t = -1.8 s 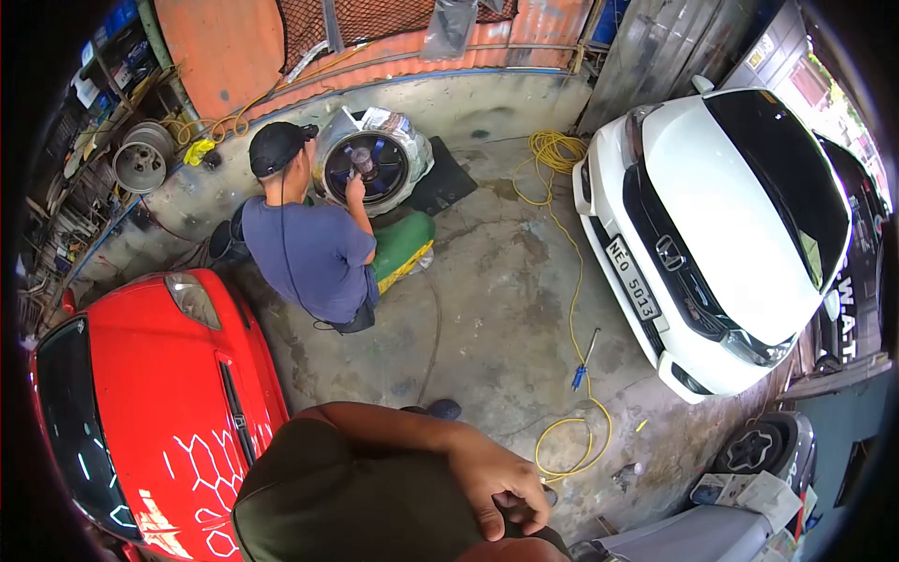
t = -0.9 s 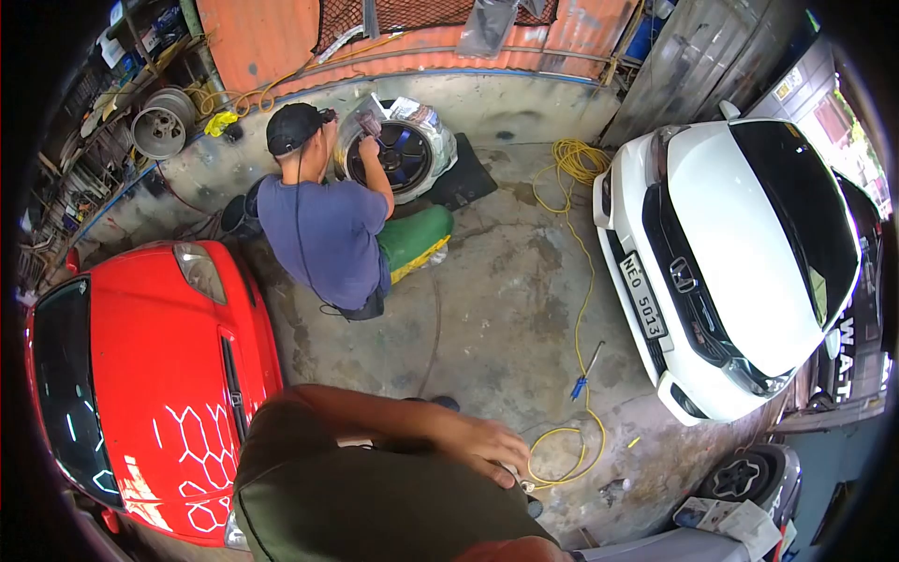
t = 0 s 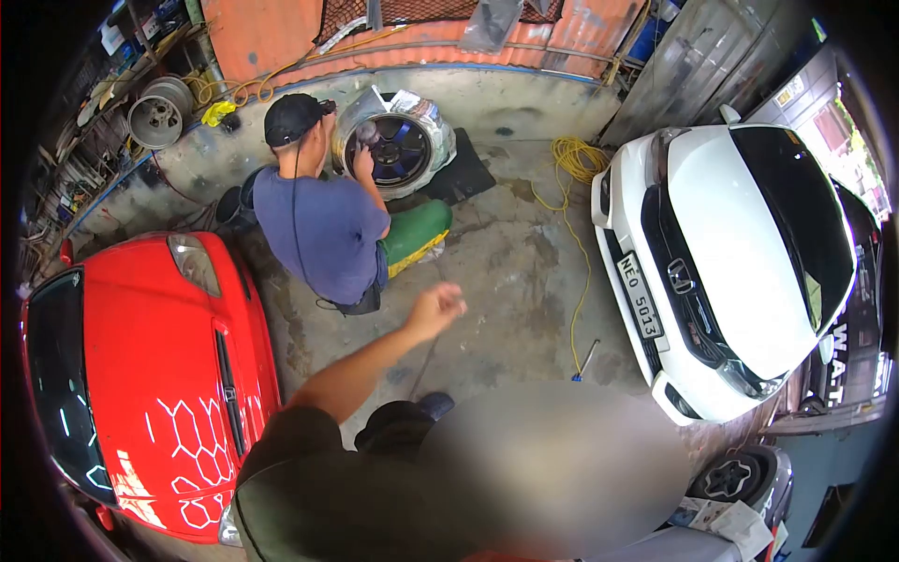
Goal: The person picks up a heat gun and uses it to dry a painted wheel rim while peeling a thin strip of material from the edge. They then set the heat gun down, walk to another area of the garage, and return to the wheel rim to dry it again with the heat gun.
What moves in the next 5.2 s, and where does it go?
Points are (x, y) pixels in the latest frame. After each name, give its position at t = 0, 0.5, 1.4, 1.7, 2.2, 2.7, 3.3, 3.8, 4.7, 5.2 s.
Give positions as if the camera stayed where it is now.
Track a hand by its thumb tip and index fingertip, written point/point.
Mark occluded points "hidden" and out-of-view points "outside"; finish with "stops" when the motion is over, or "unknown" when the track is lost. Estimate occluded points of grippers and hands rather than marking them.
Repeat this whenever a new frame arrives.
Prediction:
black corded heat gun: (522, 498) (519, 494) outside outside outside outside outside outside outside outside
left hand: (465, 308)/(461, 293) (485, 482)/(497, 476) (379, 398)/(368, 394) (419, 510)/(418, 502) (394, 560)/(412, 551) (410, 547)/(414, 538) outside/(339, 557) (334, 559)/(336, 554) outside outside
right hand: (514, 485)/(519, 493) (509, 493)/(513, 503) outside outside outside outside outside outside outside outside

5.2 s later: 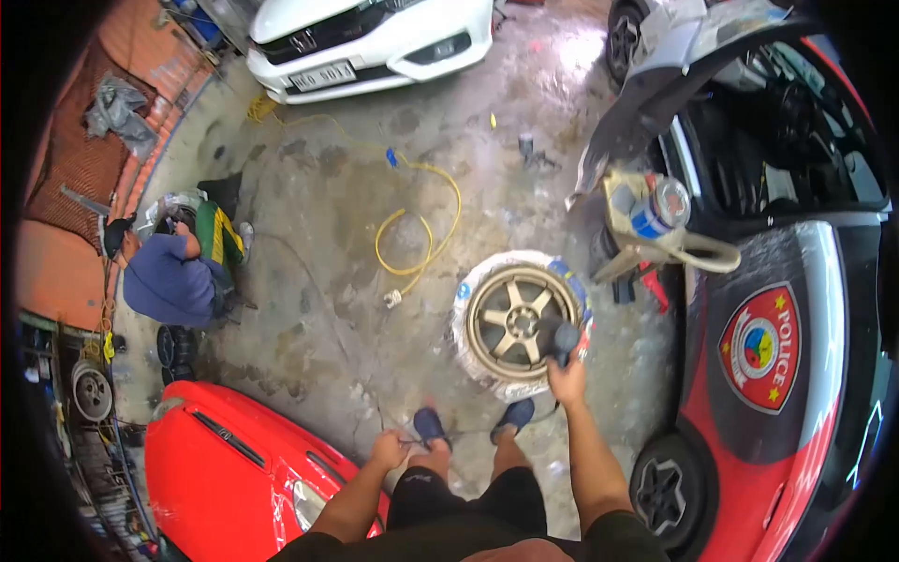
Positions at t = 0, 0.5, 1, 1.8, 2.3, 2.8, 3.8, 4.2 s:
black corded heat gun: (558, 339) (500, 288) (565, 318) (488, 355) (482, 364) (547, 373) (487, 363) (493, 319)
left hand: (408, 447)/(400, 443) (401, 388)/(399, 390) (440, 377)/(444, 376) (459, 344)/(453, 336) (459, 345)/(453, 336) (459, 330)/(449, 324) (460, 360)/(456, 355) (488, 407)/(492, 404)
right hand: (549, 359)/(561, 354) (500, 311)/(507, 302) (554, 331)/(569, 325) (486, 379)/(493, 374) (480, 390)/(488, 382) (543, 390)/(549, 390) (488, 386)/(494, 375) (488, 337)/(495, 332)

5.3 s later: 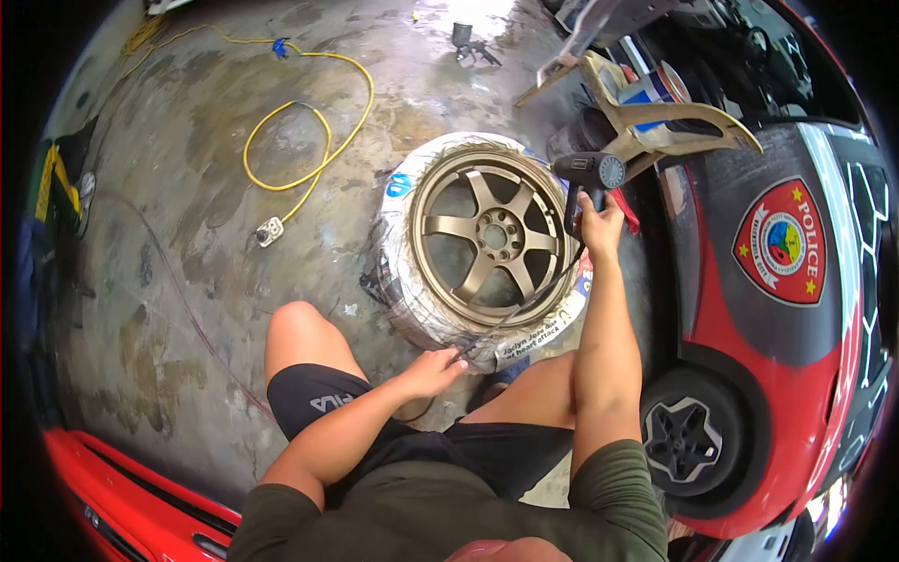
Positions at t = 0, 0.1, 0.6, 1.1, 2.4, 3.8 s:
black corded heat gun: (589, 173) (603, 184) (629, 253) (580, 308) (545, 218) (494, 196)
left hand: (466, 362)/(453, 369) (465, 362)/(453, 370) (474, 381)/(465, 386) (476, 397)/(460, 399) (467, 393)/(453, 392) (463, 393)/(455, 390)
right hand: (580, 193)/(584, 198) (592, 202)/(596, 208) (627, 275)/(631, 279) (597, 345)/(598, 335) (549, 261)/(558, 242) (518, 227)/(522, 223)

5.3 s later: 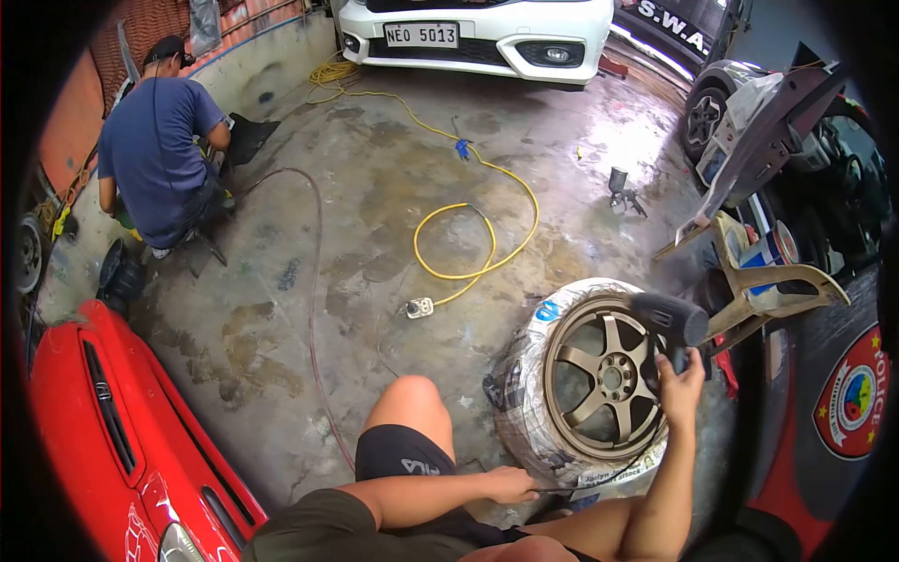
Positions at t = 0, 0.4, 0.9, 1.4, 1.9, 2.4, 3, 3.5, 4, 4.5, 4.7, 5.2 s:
black corded heat gun: (670, 320) (700, 349) (667, 357) (625, 409) (699, 347) (687, 377) (679, 376) (680, 375) (713, 395) (700, 401) (654, 428) (681, 415)
right hand: (659, 358)/(676, 343) (695, 373)/(697, 371) (666, 389)/(680, 375) (646, 437)/(651, 415) (684, 372)/(695, 369) (678, 410)/(686, 401) (678, 424)/(680, 414) (679, 412)/(679, 409) (703, 420)/(703, 425) (691, 429)/(699, 429) (660, 457)/(661, 456) (675, 445)/(684, 441)

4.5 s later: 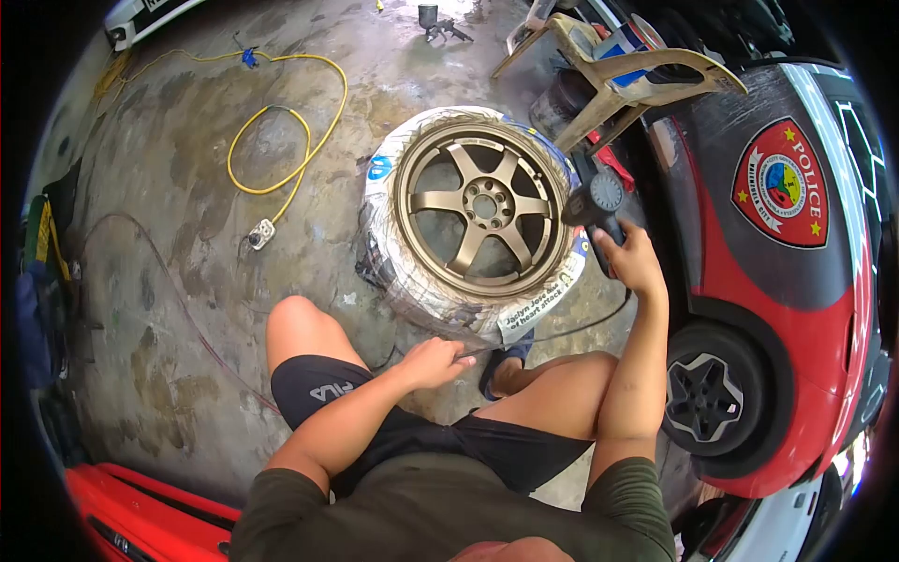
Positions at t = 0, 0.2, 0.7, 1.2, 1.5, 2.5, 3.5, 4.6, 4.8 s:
black corded heat gun: (594, 202) (549, 247) (577, 223) (472, 153) (460, 172) (517, 126) (586, 209) (548, 186) (542, 171)
right hand: (595, 236)/(606, 233) (572, 279)/(573, 276) (584, 259)/(594, 251) (488, 193)/(489, 182) (487, 204)/(485, 193) (516, 157)/(523, 156) (591, 239)/(600, 242) (552, 225)/(567, 208) (546, 204)/(553, 204)

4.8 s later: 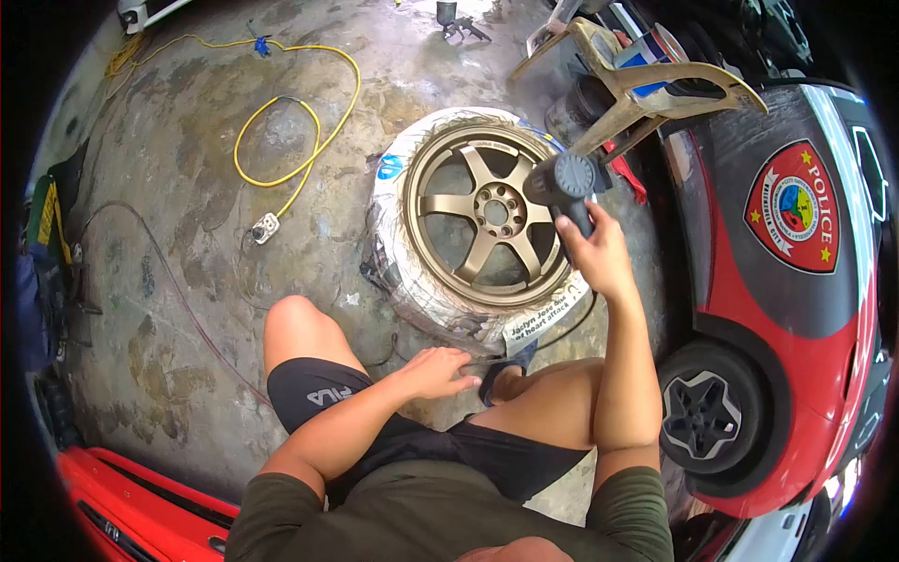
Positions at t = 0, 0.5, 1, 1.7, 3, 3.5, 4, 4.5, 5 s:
black corded heat gun: (560, 183) (537, 184) (538, 167) (542, 186) (554, 189) (559, 186) (538, 226) (501, 243) (485, 197)
right hand: (562, 218)/(569, 218) (552, 209)/(555, 215) (548, 201)/(551, 202) (548, 220)/(562, 205) (559, 224)/(572, 209) (566, 225)/(581, 204) (562, 265)/(562, 250) (533, 279)/(528, 260) (506, 242)/(508, 229)

